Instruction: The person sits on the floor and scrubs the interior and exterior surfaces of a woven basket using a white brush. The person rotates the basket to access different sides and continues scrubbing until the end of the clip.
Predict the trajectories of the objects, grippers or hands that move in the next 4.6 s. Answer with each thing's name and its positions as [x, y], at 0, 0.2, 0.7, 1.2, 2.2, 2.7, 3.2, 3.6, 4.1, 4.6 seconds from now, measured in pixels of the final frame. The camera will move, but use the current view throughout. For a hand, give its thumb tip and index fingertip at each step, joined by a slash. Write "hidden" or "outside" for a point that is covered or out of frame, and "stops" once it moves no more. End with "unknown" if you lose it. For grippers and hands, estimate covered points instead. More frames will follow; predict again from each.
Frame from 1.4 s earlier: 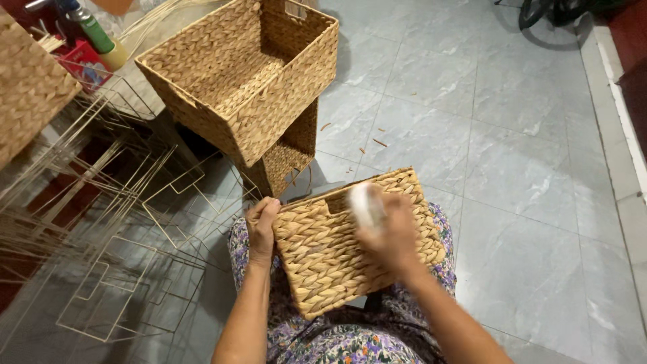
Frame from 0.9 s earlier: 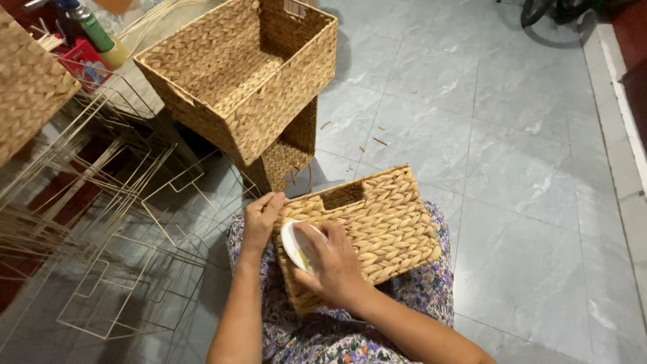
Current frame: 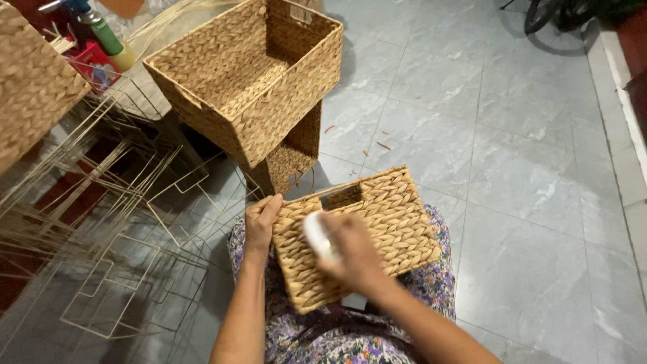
white scrub brush: [321, 238] [410, 199] [296, 264] [387, 227] [333, 264] [403, 225] [344, 242] [353, 238] [359, 230] [308, 241]
left hand: [278, 197]/[277, 216] [279, 197]/[283, 211] [277, 195]/[281, 209] [277, 192]/[283, 206] [273, 192]/[278, 206] [275, 191]/[281, 202] [271, 190]/[276, 202] stops
right hand: [320, 260]/[319, 215] [399, 213]/[421, 186] [305, 287]/[301, 241] [378, 240]/[395, 205] [333, 283]/[336, 241] [390, 243]/[411, 208] [342, 261]/[346, 219] [347, 253]/[360, 214] [357, 250]/[364, 207] [311, 261]/[315, 218]

